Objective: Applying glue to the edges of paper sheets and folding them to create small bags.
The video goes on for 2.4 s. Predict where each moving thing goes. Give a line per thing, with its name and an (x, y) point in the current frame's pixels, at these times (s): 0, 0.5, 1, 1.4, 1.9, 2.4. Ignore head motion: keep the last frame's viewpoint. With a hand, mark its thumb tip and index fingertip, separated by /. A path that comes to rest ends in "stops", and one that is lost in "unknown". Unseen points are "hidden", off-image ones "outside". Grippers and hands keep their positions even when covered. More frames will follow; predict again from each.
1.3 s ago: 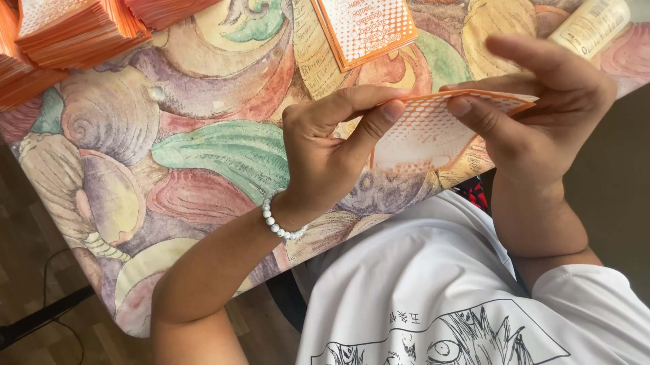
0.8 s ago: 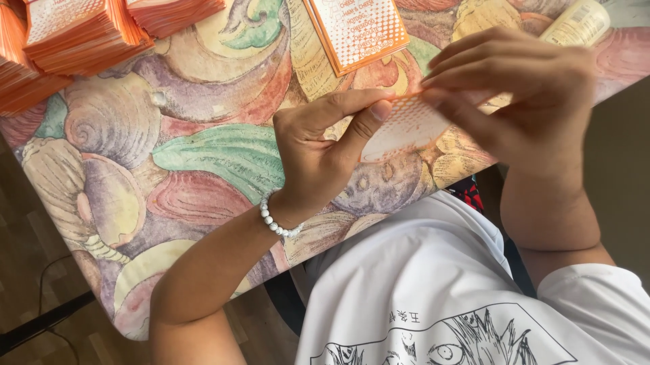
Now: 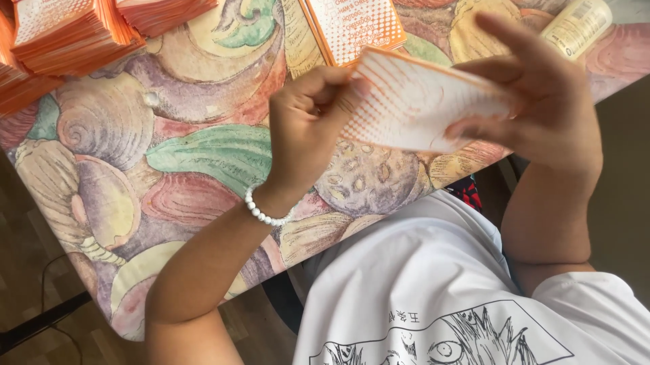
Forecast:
left hand: (363, 86)/(366, 88) (356, 82)/(357, 79) (356, 84)/(356, 79) (355, 83)/(355, 80) (357, 83)/(357, 81) (376, 170)/(375, 119)
right hand: (458, 143)/(485, 19) (468, 89)/(524, 11) (476, 73)/(527, 17) (474, 74)/(524, 18) (473, 72)/(517, 21) (445, 59)/(447, 32)

